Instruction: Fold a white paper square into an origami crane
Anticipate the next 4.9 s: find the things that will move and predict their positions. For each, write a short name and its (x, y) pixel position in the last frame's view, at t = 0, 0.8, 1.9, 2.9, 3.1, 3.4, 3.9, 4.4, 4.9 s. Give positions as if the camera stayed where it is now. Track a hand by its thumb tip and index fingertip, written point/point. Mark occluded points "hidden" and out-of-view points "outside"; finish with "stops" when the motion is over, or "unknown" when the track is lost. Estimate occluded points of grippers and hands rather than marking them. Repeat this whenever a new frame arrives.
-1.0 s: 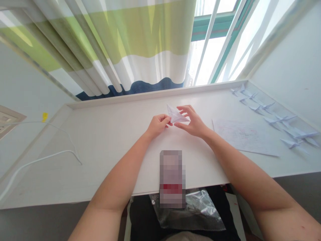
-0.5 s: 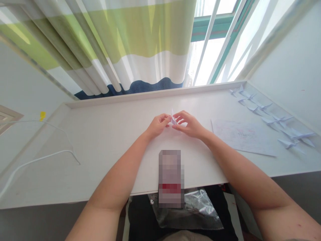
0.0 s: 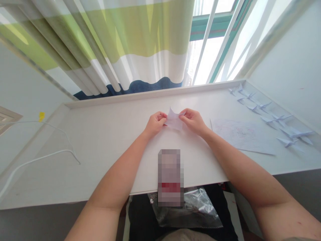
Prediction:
white origami paper square: (174, 120) (174, 117) (176, 126) (175, 122) (171, 122) (174, 119) (176, 117) (172, 115) (174, 120)
left hand: (167, 120)/(166, 118) (171, 117)/(166, 119) (176, 121)/(167, 124) (173, 116)/(169, 120) (172, 113)/(169, 122) (175, 119)/(171, 117) (177, 121)/(175, 116) (171, 119)/(171, 118) (168, 120)/(171, 120)
right hand: (178, 117)/(180, 117) (178, 115)/(180, 116) (173, 121)/(175, 124) (172, 129)/(172, 115) (172, 125)/(170, 123) (173, 123)/(179, 122) (173, 119)/(181, 121) (177, 117)/(180, 117) (179, 116)/(180, 116)

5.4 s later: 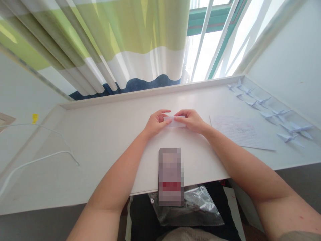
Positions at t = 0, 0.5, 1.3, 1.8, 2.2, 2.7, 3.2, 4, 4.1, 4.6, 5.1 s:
white origami paper square: (174, 122) (173, 123) (169, 116) (169, 118) (171, 115) (186, 129) (180, 125) (174, 117) (172, 116) (172, 114) (174, 112)
left hand: (175, 121)/(172, 114) (173, 117)/(170, 120) (165, 109)/(162, 119) (165, 107)/(167, 115) (167, 111)/(169, 120) (171, 120)/(170, 123) (179, 125)/(179, 127) (171, 115)/(168, 119) (169, 114)/(167, 118) (169, 113)/(165, 114) (169, 114)/(167, 108)
right hand: (173, 119)/(174, 119) (174, 117)/(179, 121) (175, 116)/(172, 110) (175, 116)/(173, 114) (176, 112)/(177, 117) (174, 117)/(175, 111) (176, 113)/(177, 104) (175, 113)/(179, 113) (175, 113)/(178, 113) (178, 110)/(179, 111) (182, 109)/(181, 111)

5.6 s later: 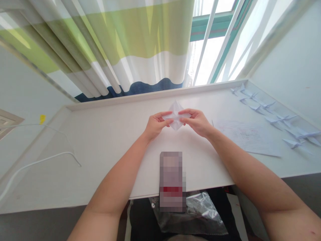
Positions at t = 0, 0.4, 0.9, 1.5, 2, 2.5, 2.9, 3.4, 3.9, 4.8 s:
white origami paper square: (176, 116) (176, 115) (175, 115) (177, 116) (177, 115) (175, 117) (175, 120) (175, 122) (175, 123) (177, 120)
left hand: (175, 120)/(173, 113) (173, 118)/(170, 112) (173, 117)/(170, 112) (177, 119)/(175, 117) (177, 121)/(174, 109) (175, 118)/(172, 115) (176, 118)/(173, 117) (176, 117)/(173, 118) (177, 122)/(174, 122) (171, 123)/(176, 115)
right hand: (177, 120)/(178, 115) (181, 115)/(180, 113) (178, 119)/(178, 112) (178, 118)/(177, 113) (180, 116)/(180, 113) (179, 117)/(178, 114) (176, 119)/(175, 117) (175, 117)/(176, 120) (174, 119)/(176, 121) (177, 117)/(178, 119)

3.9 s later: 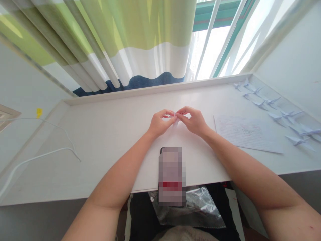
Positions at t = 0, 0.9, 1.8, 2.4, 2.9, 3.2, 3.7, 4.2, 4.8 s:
left hand: (177, 117)/(174, 117) (171, 118)/(177, 110) (182, 118)/(173, 123) (182, 122)/(175, 126) (174, 115)/(172, 112) (175, 113)/(175, 113) (172, 108)/(168, 111) (176, 111)/(171, 112) (173, 110)/(170, 106)
right hand: (175, 114)/(176, 117) (178, 112)/(179, 114) (180, 111)/(180, 111) (176, 114)/(177, 113) (173, 115)/(178, 117) (173, 115)/(175, 113) (175, 109)/(181, 111) (177, 110)/(178, 109) (180, 109)/(183, 97)

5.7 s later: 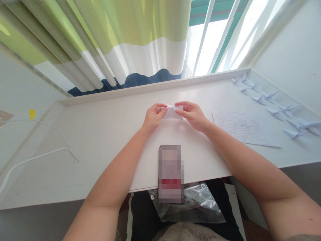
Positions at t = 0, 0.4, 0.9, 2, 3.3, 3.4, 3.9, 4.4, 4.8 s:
left hand: (171, 108)/(167, 108) (173, 107)/(170, 106) (172, 108)/(168, 103) (172, 110)/(170, 104) (176, 114)/(174, 107) (175, 113)/(174, 105) (173, 110)/(169, 107) (174, 111)/(171, 105) (176, 111)/(173, 106)
right hand: (175, 109)/(174, 106) (176, 110)/(175, 105) (175, 110)/(176, 104) (175, 111)/(174, 103) (180, 106)/(179, 101) (179, 108)/(177, 101) (176, 109)/(176, 106) (178, 109)/(178, 105) (179, 107)/(179, 104)

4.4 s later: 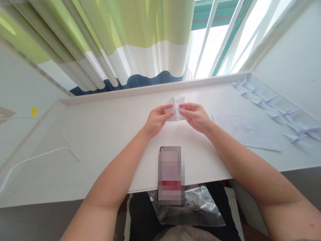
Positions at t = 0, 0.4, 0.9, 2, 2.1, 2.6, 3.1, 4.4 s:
white origami paper square: (176, 109) (178, 109) (176, 112) (176, 115) (176, 114) (173, 116) (175, 114) (172, 117)
left hand: (175, 112)/(172, 107) (177, 112)/(174, 107) (174, 112)/(171, 109) (174, 114)/(172, 115) (174, 113)/(172, 113) (176, 114)/(173, 113) (179, 117)/(172, 118) (176, 111)/(170, 114)
right hand: (179, 110)/(179, 107) (180, 108)/(180, 105) (177, 112)/(178, 108) (177, 113)/(176, 112) (177, 112)/(175, 112) (175, 114)/(175, 116) (173, 115)/(177, 118) (173, 113)/(175, 114)

